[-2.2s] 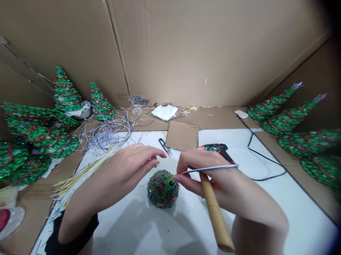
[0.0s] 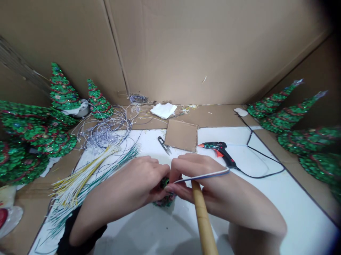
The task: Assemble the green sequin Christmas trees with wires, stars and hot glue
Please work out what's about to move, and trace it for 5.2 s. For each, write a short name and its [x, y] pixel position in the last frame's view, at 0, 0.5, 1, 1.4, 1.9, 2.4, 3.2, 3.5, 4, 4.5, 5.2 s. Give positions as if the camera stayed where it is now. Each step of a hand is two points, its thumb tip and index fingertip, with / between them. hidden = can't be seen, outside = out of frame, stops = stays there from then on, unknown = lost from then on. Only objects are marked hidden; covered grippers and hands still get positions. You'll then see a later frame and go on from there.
small green Christmas tree with red garland: [164, 193] [167, 199] [170, 206] [167, 208] [165, 206] [160, 211] [163, 210] [162, 209] [159, 221] [164, 232] [164, 232]
wooden-handled tool: [202, 216] [223, 241] [203, 238] [194, 237] [174, 240] [166, 216] [168, 206] [168, 217] [165, 221] [156, 221] [225, 203]
clear star topper with wire: [205, 176] [220, 193] [215, 190] [216, 195] [216, 207] [206, 189] [207, 178] [208, 188] [202, 191] [210, 199] [229, 182]
right hand: [169, 185]/[176, 191] [176, 199]/[194, 209] [172, 194]/[189, 204] [172, 193]/[185, 204] [170, 197]/[173, 208] [170, 199]/[173, 204] [174, 194]/[178, 199] [173, 201]/[173, 206] [173, 201]/[166, 207] [179, 197]/[172, 206] [211, 208]/[193, 199]

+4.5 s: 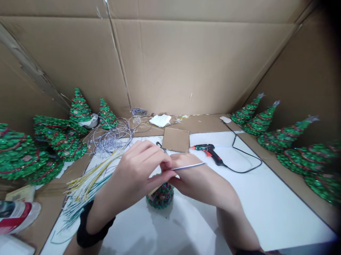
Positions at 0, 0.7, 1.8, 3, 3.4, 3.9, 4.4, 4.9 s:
wooden-handled tool: [155, 188] [191, 160] [203, 155] [173, 169] [167, 173] [198, 152] [225, 139] [182, 155]
clear star topper with wire: [188, 166] [194, 150] [206, 143] [200, 151] [195, 153] [203, 140] [166, 156] [189, 193]
left hand: [171, 169]/[167, 170] [169, 167]/[167, 170] [165, 173]/[160, 174] [165, 175]/[167, 172] [164, 172]/[162, 175] [172, 172]/[170, 168] [172, 180]/[172, 173] [177, 171]/[170, 169]
right hand: [170, 173]/[166, 179] [183, 162]/[175, 162] [193, 152]/[190, 162] [176, 166]/[174, 173] [172, 167]/[172, 176] [189, 151]/[182, 161] [198, 143]/[194, 155] [181, 157]/[176, 164]

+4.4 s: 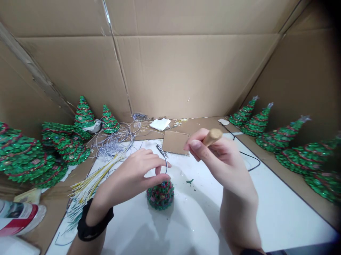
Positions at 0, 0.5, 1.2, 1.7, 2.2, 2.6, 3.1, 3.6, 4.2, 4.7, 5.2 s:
small green Christmas tree with red garland: [160, 193] [160, 193] [160, 193] [160, 193] [160, 193] [160, 193] [160, 193] [160, 193] [160, 193] [159, 193] [159, 201]
wooden-handled tool: [212, 137] [178, 154] [183, 165] [181, 175] [176, 169] [169, 174] [165, 172] [182, 167] [199, 176] [196, 167] [216, 201]
clear star topper with wire: [164, 156] [186, 190] [187, 185] [188, 182] [185, 162] [181, 164] [180, 163] [174, 166] [187, 173] [176, 153] [170, 165]
left hand: [170, 177]/[170, 172] [174, 170]/[168, 169] [164, 172]/[164, 174] [164, 174]/[162, 178] [166, 173]/[163, 176] [166, 171]/[162, 175] [164, 171]/[162, 173] [167, 169]/[167, 170] [164, 174]/[161, 179] [163, 186]/[167, 183] [167, 191]/[160, 189]
right hand: [190, 142]/[188, 153] [177, 156]/[173, 162] [179, 165]/[178, 169] [182, 170]/[179, 173] [176, 163]/[173, 165] [175, 165]/[171, 167] [169, 166]/[167, 168] [180, 160]/[181, 165] [192, 172]/[185, 172] [176, 158]/[176, 155] [170, 170]/[167, 167]

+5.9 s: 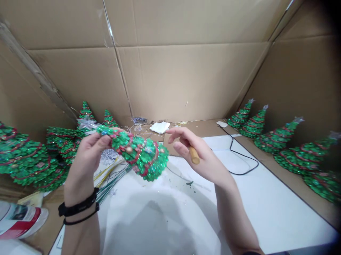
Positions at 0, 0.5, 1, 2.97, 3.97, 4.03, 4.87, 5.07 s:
small green Christmas tree with red garland: [137, 152] [131, 145] [126, 140] [156, 193] [157, 184] stops
wooden-handled tool: [193, 154] [166, 161] [168, 147] [208, 164] [202, 154] [197, 159] [188, 165] [187, 166]
clear star topper with wire: [87, 125] [83, 124] [80, 124] [159, 162] [155, 155] [154, 155] [159, 169] [159, 170]
black and orange hot glue gun: [208, 155] [208, 155] [208, 155] [208, 155] [190, 136] [185, 141] [174, 151] [174, 151]
right hand: [173, 144]/[166, 136] [148, 157]/[147, 153] [162, 154]/[160, 159] [198, 154]/[195, 147] [191, 144]/[193, 138] [186, 147]/[188, 140] [178, 156]/[177, 153] [177, 157]/[178, 153]

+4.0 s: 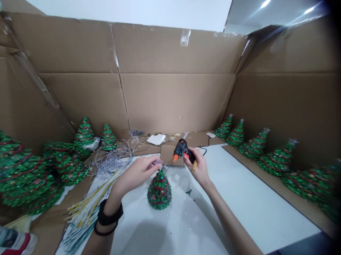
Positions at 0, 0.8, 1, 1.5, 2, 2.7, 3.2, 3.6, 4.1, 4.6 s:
wooden-handled tool: [194, 166] [186, 173] [186, 173] [186, 173] [187, 172] [192, 169] [189, 171] stops
clear star topper with wire: [158, 163] [162, 175] [163, 176] [162, 176] [162, 176] [163, 178] [160, 174] [165, 177] [164, 180] [164, 181]
black and orange hot glue gun: [182, 149] [173, 160] [173, 160] [174, 158] [175, 158] [180, 153] stops
left hand: [162, 164]/[162, 169] [159, 181]/[165, 182] [160, 182]/[165, 182] [162, 183]/[165, 183] [161, 182]/[165, 183] [163, 186]/[162, 183] [159, 178]/[158, 178] [162, 181]/[165, 184] [162, 186]/[166, 186] [162, 186]/[166, 186]
right hand: [184, 155]/[185, 149] [177, 164]/[176, 162] [177, 165]/[176, 162] [178, 165]/[178, 160] [179, 165]/[179, 158] [181, 160]/[185, 153] stops

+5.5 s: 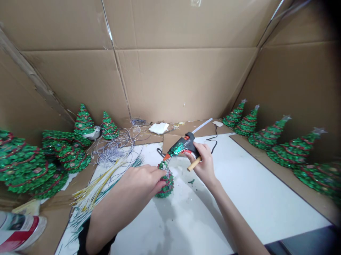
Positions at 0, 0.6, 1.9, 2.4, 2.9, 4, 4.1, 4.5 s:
wooden-handled tool: [194, 164] [195, 164] [196, 164] [196, 165] [195, 165] [198, 165] [202, 161] [204, 152]
clear star topper with wire: [166, 174] [164, 169] [160, 156] stops
black and orange hot glue gun: [183, 145] [184, 145] [184, 146] [183, 147] [183, 147] [187, 146] [193, 142] [202, 148]
left hand: [163, 180]/[168, 178] [165, 183]/[164, 175] [161, 157]/[160, 158] [161, 156]/[161, 158] [161, 155]/[160, 157] [161, 156]/[161, 157] [161, 157]/[161, 156] [163, 157]/[164, 157]
right hand: [185, 152]/[188, 144] [186, 153]/[189, 144] [187, 153]/[190, 144] [187, 153]/[189, 144] [186, 154]/[189, 144] [193, 151]/[195, 143] [196, 148]/[200, 140] [202, 150]/[209, 149]

